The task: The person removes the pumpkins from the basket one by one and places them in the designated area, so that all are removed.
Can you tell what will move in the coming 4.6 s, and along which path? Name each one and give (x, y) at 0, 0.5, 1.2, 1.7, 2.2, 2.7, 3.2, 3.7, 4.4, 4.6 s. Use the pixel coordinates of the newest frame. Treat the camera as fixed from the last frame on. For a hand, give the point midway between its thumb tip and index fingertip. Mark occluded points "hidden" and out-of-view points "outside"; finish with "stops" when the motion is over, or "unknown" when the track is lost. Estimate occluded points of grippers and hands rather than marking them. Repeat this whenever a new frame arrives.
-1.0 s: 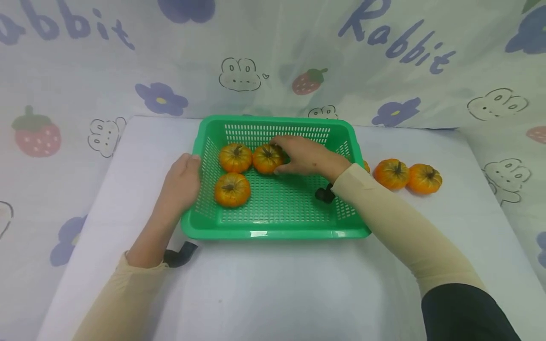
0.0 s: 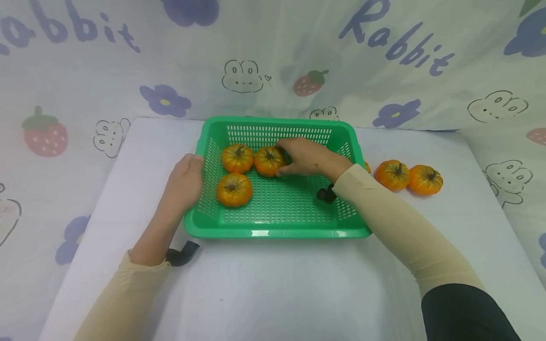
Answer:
small orange pumpkin: (270, 161) (270, 161) (287, 154) (350, 173) (397, 192) (380, 203) (373, 202) stops
right hand: (270, 161) (270, 161) (290, 155) (357, 177) (405, 198) (381, 207) (374, 205) (374, 202) (358, 182) (332, 175)

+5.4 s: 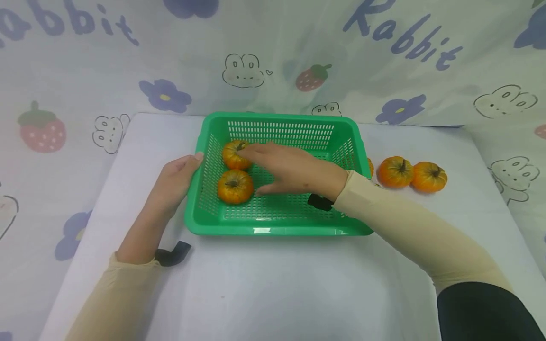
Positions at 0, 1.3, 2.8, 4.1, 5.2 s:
small orange pumpkin: (235, 188) (236, 196) (275, 181) (400, 187) (406, 201)
right hand: (242, 176) (233, 195) (275, 181) (407, 193) (408, 204)

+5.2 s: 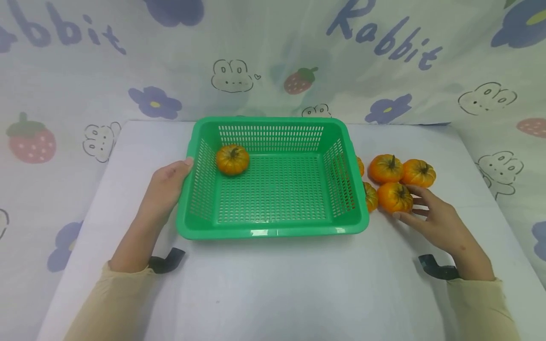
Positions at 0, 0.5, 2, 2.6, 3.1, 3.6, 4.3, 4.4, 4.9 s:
right hand: (397, 201) (396, 197) (367, 170) (307, 158) (270, 156) (253, 157) (236, 161) (235, 160) (231, 160)

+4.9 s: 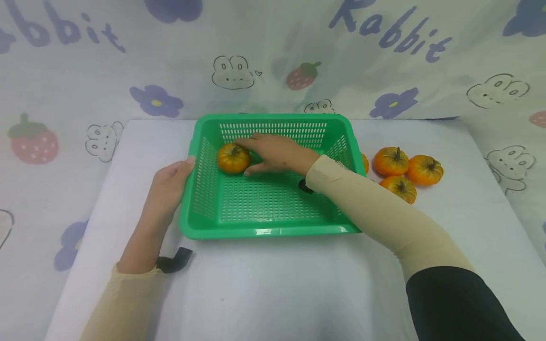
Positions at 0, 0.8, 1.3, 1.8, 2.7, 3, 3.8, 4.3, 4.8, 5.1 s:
small orange pumpkin: (233, 159) (231, 164) (229, 166) (231, 167) (258, 160) (287, 166) (390, 169) (425, 183) (445, 195) (444, 198)
right hand: (233, 159) (229, 163) (227, 166) (227, 168) (254, 160) (285, 166) (391, 172) (431, 185) (451, 195) (450, 200)

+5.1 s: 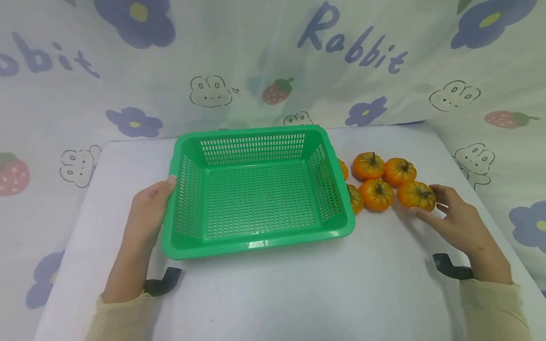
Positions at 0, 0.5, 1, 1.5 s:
small orange pumpkin: (416, 197) (408, 199) stops
right hand: (422, 198) (413, 200) stops

